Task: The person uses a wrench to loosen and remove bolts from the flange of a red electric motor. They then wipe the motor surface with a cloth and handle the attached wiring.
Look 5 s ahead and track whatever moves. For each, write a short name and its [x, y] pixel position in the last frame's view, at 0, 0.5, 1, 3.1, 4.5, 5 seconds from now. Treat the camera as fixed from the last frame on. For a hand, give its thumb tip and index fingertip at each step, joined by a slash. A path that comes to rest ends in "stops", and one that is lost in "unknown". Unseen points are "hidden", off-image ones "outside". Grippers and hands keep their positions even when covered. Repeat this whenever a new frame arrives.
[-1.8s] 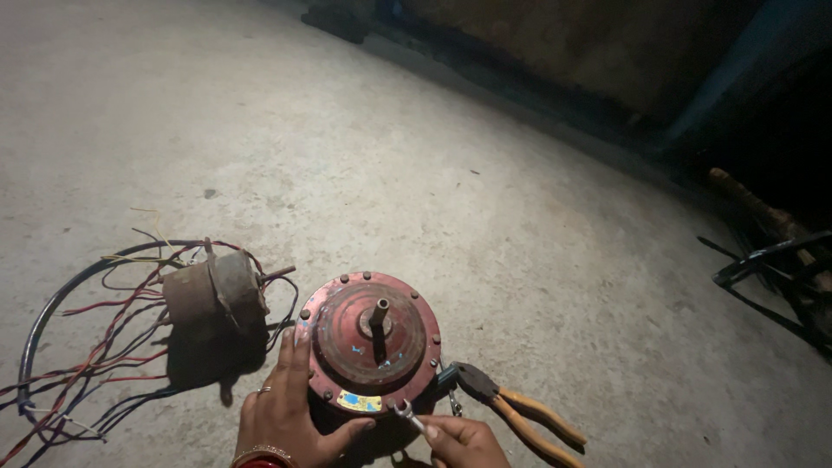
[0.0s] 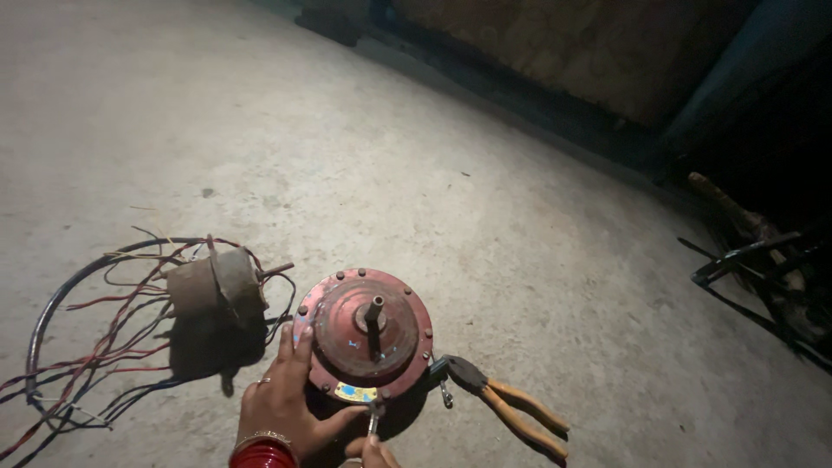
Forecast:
silver open-ended wrench: [373, 428] [374, 402] [406, 419] [359, 440] [401, 420] [382, 422]
right hand: [373, 435]/[351, 452] [387, 423]/[379, 415] [425, 430]/[419, 441] [373, 443]/[360, 450] [412, 424]/[403, 442] [384, 430]/[373, 448]

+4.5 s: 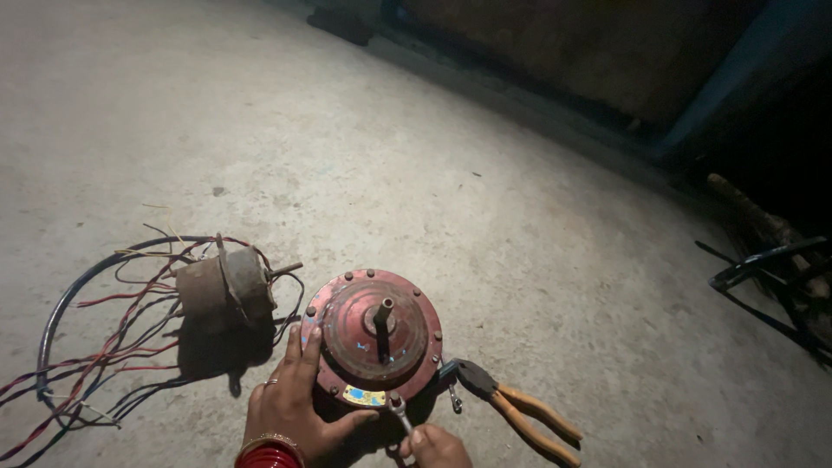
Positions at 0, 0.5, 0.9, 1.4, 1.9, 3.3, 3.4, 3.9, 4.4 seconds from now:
silver open-ended wrench: [407, 428] [388, 428] [376, 431] hidden hidden [455, 461] stops
right hand: [419, 432]/[409, 449] [389, 435]/[378, 454] [374, 441]/[369, 451] [417, 414]/[427, 388] [390, 396]/[399, 393] [389, 398]/[400, 397] [391, 399]/[402, 392] stops

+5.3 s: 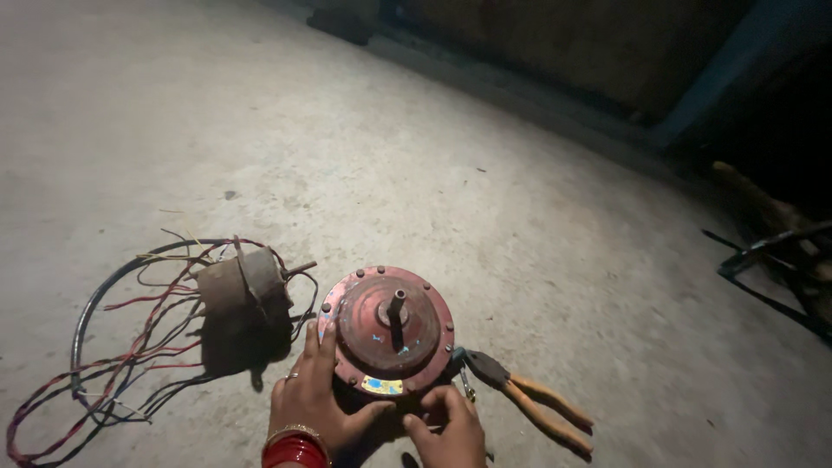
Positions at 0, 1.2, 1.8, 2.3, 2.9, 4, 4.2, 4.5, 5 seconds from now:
green and white cloth: hidden [406, 359] [406, 332] [408, 351] [406, 343] [420, 335] [409, 344] [423, 339] [417, 359]
left hand: [384, 408]/[326, 315] [393, 377]/[388, 362] [377, 395]/[341, 314] [376, 397]/[340, 320] [369, 386]/[336, 325] [343, 375]/[316, 330] [345, 377]/[318, 335] [341, 378]/[330, 360] [329, 370]/[306, 341]
right hand: [408, 419]/[428, 401] [408, 387]/[421, 352] [405, 347]/[419, 298] [396, 378]/[404, 351] [376, 382]/[401, 342] [395, 368]/[424, 326] [379, 387]/[396, 341] [395, 375]/[412, 330] [410, 363]/[425, 334]

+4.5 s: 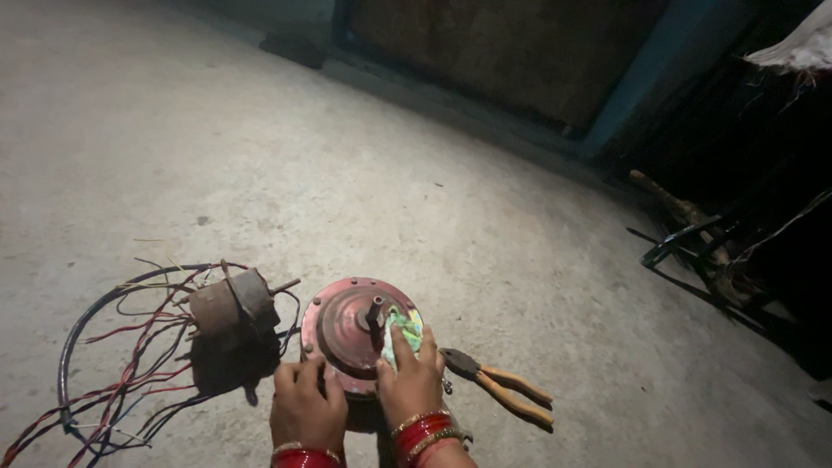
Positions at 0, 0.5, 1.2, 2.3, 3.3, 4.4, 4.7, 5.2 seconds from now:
green and white cloth: [402, 331] [398, 349] [415, 334] [392, 349] [367, 340] [388, 344] [357, 343] [381, 342]
left hand: [333, 373]/[320, 359] [321, 367]/[298, 344] [326, 372]/[321, 375] [321, 365]/[307, 352] [320, 369]/[303, 367] [323, 363]/[313, 353] [323, 371]/[316, 367] [321, 358]/[301, 340]
right hand: [380, 365]/[392, 325] [393, 352]/[403, 327] [403, 354]/[418, 319] [368, 385]/[386, 338] [348, 381]/[363, 333] [362, 386]/[380, 338] [355, 395]/[350, 357] [368, 389]/[369, 343]

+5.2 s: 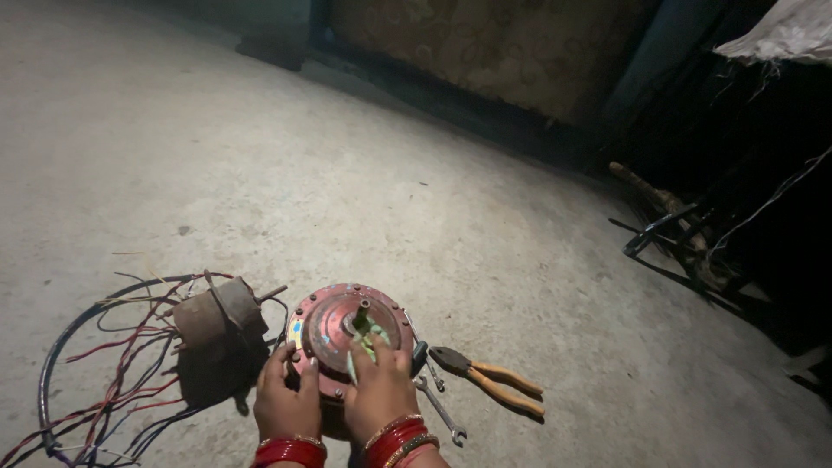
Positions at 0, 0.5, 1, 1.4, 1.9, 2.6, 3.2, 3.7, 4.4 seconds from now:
green and white cloth: [368, 343] [350, 343] [340, 341] [334, 326] [328, 323] [371, 347] [367, 328] [364, 321] [384, 329]
left hand: [309, 363]/[288, 346] [306, 369]/[293, 365] [315, 376]/[297, 343] [305, 372]/[283, 342] [303, 376]/[283, 344] [314, 375]/[298, 342] stops
right hand: [357, 391]/[356, 345] [347, 394]/[344, 352] [340, 388]/[332, 352] [325, 378]/[316, 337] [315, 376]/[312, 329] [373, 364]/[369, 354] [364, 329]/[375, 310] [353, 326]/[372, 301] [373, 348]/[382, 312]

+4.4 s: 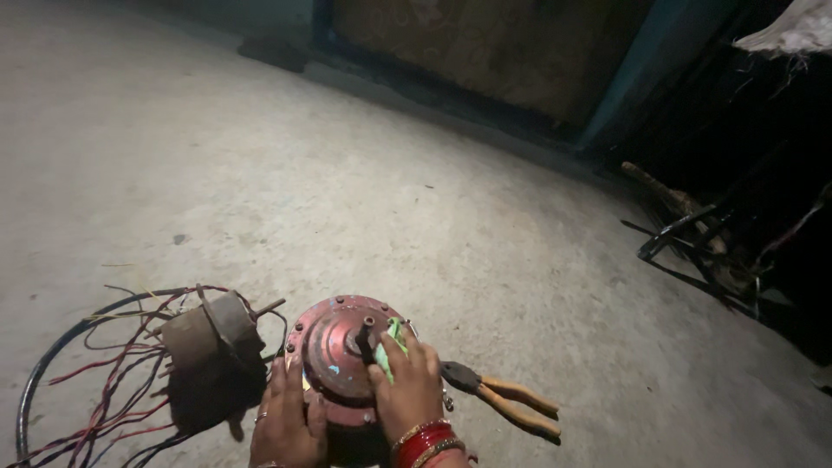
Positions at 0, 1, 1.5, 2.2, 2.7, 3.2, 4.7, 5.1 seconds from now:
green and white cloth: [389, 347] [389, 336] [387, 333] [388, 308] [407, 334] [383, 346] [458, 456] [458, 456]
left hand: [320, 399]/[291, 360] [313, 389]/[290, 349] [311, 394]/[290, 350] [313, 392]/[288, 353] [309, 398]/[279, 351] [316, 388]/[281, 359] [295, 359]/[276, 350] [305, 353]/[290, 348]
right hand: [377, 369]/[387, 329] [385, 361]/[393, 328] [378, 361]/[381, 328] [381, 327]/[382, 306] [387, 358]/[404, 330] [356, 382]/[376, 339] [375, 401]/[392, 380] [379, 397]/[407, 370]

